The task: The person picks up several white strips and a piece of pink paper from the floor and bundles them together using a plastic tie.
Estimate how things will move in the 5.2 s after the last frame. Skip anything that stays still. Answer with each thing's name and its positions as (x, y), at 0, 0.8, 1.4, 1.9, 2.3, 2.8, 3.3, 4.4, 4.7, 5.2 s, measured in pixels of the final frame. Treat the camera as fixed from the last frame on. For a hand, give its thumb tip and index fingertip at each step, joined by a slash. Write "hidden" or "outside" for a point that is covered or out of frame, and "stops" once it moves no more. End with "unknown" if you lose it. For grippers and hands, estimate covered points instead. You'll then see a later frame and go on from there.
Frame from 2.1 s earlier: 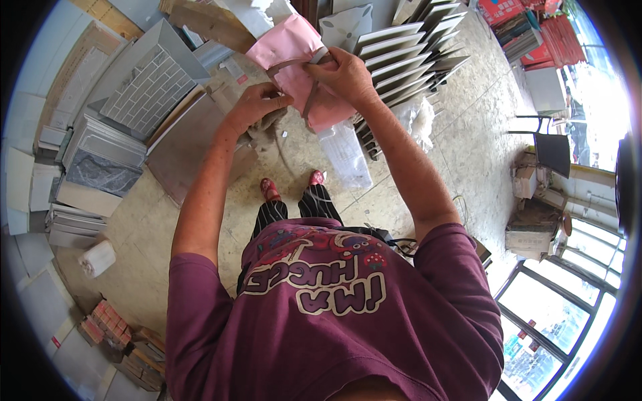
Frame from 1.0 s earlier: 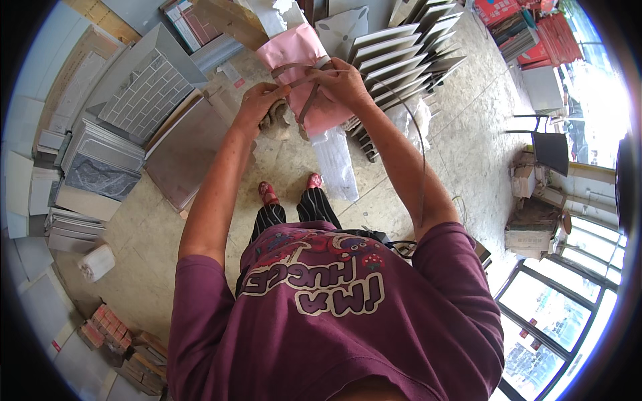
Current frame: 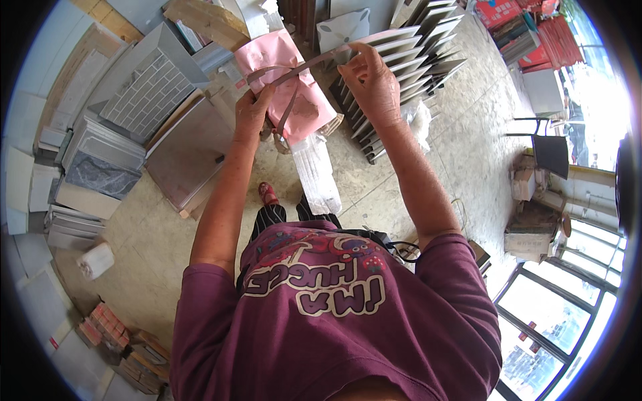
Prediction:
bundle of white strips and cardboard wrapped in pink paper: (287, 85) (292, 90) (308, 99) (320, 100) (320, 98) (317, 88) (294, 64) (270, 50) (278, 59) (268, 60)
grey-brown plastic tie strap: (293, 73) (303, 83) (322, 90) (328, 89) (326, 90) (323, 80) (300, 51) (269, 58) (278, 70) (279, 61)
left hand: (271, 87)/(272, 89) (284, 94)/(280, 96) (299, 101)/(295, 104) (306, 101)/(303, 102) (307, 97)/(308, 95) (304, 86)/(304, 86) (280, 62)/(284, 70) (257, 46)/(261, 53) (280, 63)/(268, 66) (268, 64)/(262, 70)
right hand: (342, 72)/(350, 59) (398, 43)/(396, 34) (389, 24)/(377, 24) (363, 36)/(359, 42) (343, 57)/(347, 59) (355, 46)/(354, 43) (333, 84)/(341, 71) (281, 217)/(268, 211) (274, 167)/(259, 161) (308, 88)/(309, 76)

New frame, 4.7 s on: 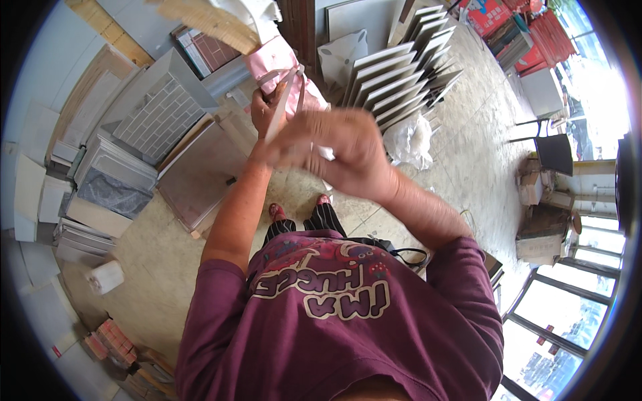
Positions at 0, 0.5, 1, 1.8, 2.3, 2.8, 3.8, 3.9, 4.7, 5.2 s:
bundle of white strips and cardboard wrapped in pink paper: (285, 80) (276, 82) (277, 69) (265, 72) (271, 86) (297, 101) (303, 109) (305, 109) (304, 106) (309, 111)
grey-brown plastic tie strap: (287, 88) (287, 81) (293, 75) (273, 70) (271, 92) (290, 89) (291, 95) (296, 94) (303, 98) (300, 100)
left hand: (287, 84)/(276, 87) (276, 85)/(271, 91) (282, 82)/(274, 82) (266, 79)/(262, 77) (271, 93)/(264, 86) (282, 98)/(278, 90) (296, 95)/(292, 93) (293, 95)/(290, 94) (294, 99)/(294, 96) (303, 104)/(302, 95)
right hand: (289, 160)/(277, 154) (314, 103)/(314, 93) (290, 105)/(305, 94) (290, 115)/(286, 105) (294, 96)/(287, 92) (294, 75)/(294, 72) (304, 85)/(299, 76) (312, 80)/(307, 70) (344, 58)/(342, 53) (311, 80)/(317, 81)

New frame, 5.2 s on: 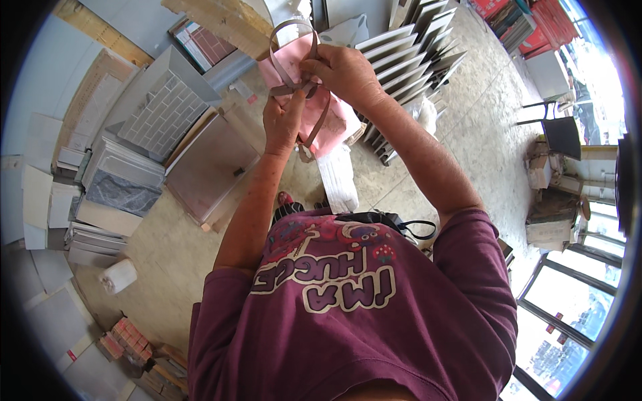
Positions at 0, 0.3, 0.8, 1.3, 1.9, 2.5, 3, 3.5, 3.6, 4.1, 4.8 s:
bundle of white strips and cardboard wrapped in pink paper: (309, 98) (312, 101) (316, 104) (316, 104) (320, 108) (320, 110) (324, 113) stops
grey-brown plastic tie strap: (299, 87) (301, 91) (303, 93) (302, 92) (303, 96) (304, 100) (306, 97) (310, 100) (310, 101) (309, 100) (309, 94)
left hand: (302, 91)/(301, 82) (305, 96)/(303, 89) (308, 99)/(303, 91) (306, 96)/(300, 93) (306, 101)/(306, 100) (307, 103)/(308, 106) (316, 102)/(312, 102) (317, 105)/(314, 101) (316, 106)/(313, 102) (318, 105)/(314, 102) (303, 96)/(315, 95)
right hand: (308, 67)/(314, 67) (311, 86)/(314, 80) (310, 89)/(308, 81) (310, 86)/(311, 77) (314, 97)/(311, 88) (313, 99)/(317, 92) (313, 92)/(315, 93) (313, 86)/(315, 90) (314, 87)/(316, 89) (318, 99)/(316, 97) (314, 94)/(317, 90)

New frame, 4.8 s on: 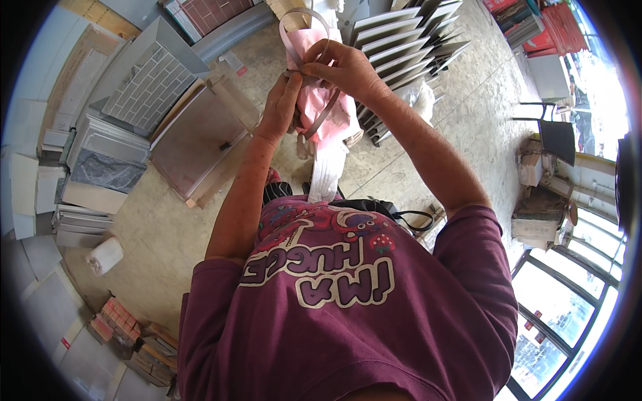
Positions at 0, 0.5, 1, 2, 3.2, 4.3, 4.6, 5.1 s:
bundle of white strips and cardboard wrapped in pink paper: (321, 92) (320, 93) (323, 94) (326, 92) (331, 96) stops
grey-brown plastic tie strap: (302, 70) (300, 73) (301, 68) (309, 75) (314, 81) (318, 82) stops
left hand: (295, 72)/(309, 71) (292, 72)/(304, 72) (291, 68)/(311, 68) (294, 77)/(308, 74) (312, 81)/(322, 81) (315, 86)/(321, 85) (317, 86)/(319, 86) (317, 82)/(317, 82)
right hand: (308, 71)/(311, 66) (307, 74)/(309, 73) (303, 77)/(313, 70) (309, 62)/(312, 63) (316, 70)/(325, 70) (321, 76)/(329, 74) (325, 75)/(330, 73) (327, 72)/(330, 77)

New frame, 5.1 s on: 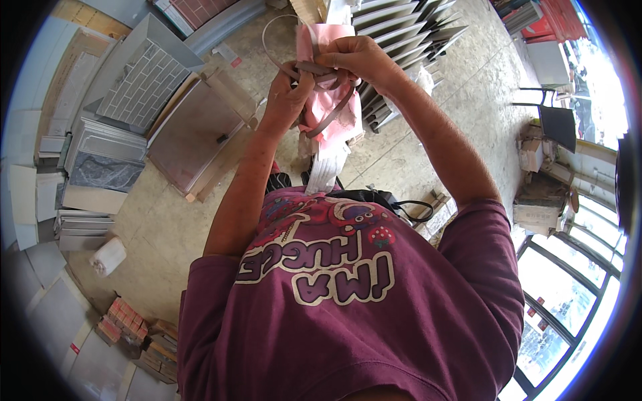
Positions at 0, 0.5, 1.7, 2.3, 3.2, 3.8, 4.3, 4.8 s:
bundle of white strips and cardboard wrapped in pink paper: (327, 84) (326, 85) (319, 79) (279, 61) (276, 64) (278, 69) (274, 61) (280, 57)
grey-brown plastic tie strap: (314, 69) (314, 69) (297, 60) (275, 57) (271, 60) (278, 67) (273, 62) (272, 67)
left hand: (310, 70)/(310, 69) (314, 72)/(312, 66) (298, 61)/(297, 61) (260, 60)/(268, 53) (247, 63)/(253, 59) (260, 56)/(255, 55) (248, 50)/(247, 50) (258, 43)/(256, 40)
right hand: (320, 59)/(324, 64) (318, 63)/(320, 70) (312, 66)/(318, 54) (313, 72)/(303, 59) (315, 78)/(319, 74) (309, 80)/(314, 75) (310, 78)/(314, 50) (307, 94)/(316, 62)

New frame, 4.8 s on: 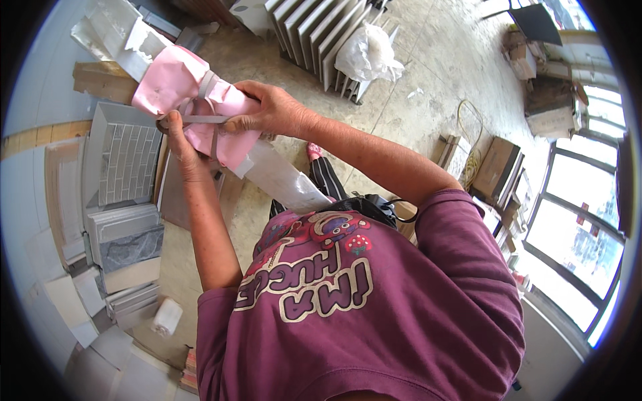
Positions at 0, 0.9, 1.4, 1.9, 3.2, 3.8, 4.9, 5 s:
bundle of white strips and cardboard wrapped in pink paper: (197, 108) (269, 64) (310, 29) (338, 22) (408, 49) (428, 23) (421, 32) (412, 28)
grey-brown plastic tie strap: (199, 117) (260, 55) (308, 24) (337, 21) (410, 48) (428, 21) (420, 29) (411, 26)
left hand: (169, 111)/(176, 99) (250, 56)/(252, 45) (296, 9)/(299, 9) (330, 2)/(323, 2) (418, 36)/(389, 31) (434, 8)/(413, 8) (428, 22)/(403, 24) (418, 21)/(395, 24)
right hand: (233, 132)/(233, 91) (307, 114)/(298, 91) (362, 109)/(356, 104) (407, 123)/(400, 122) (471, 164)/(466, 164) (488, 131)/(482, 132) (489, 84)/(484, 87) (486, 76)/(482, 79)

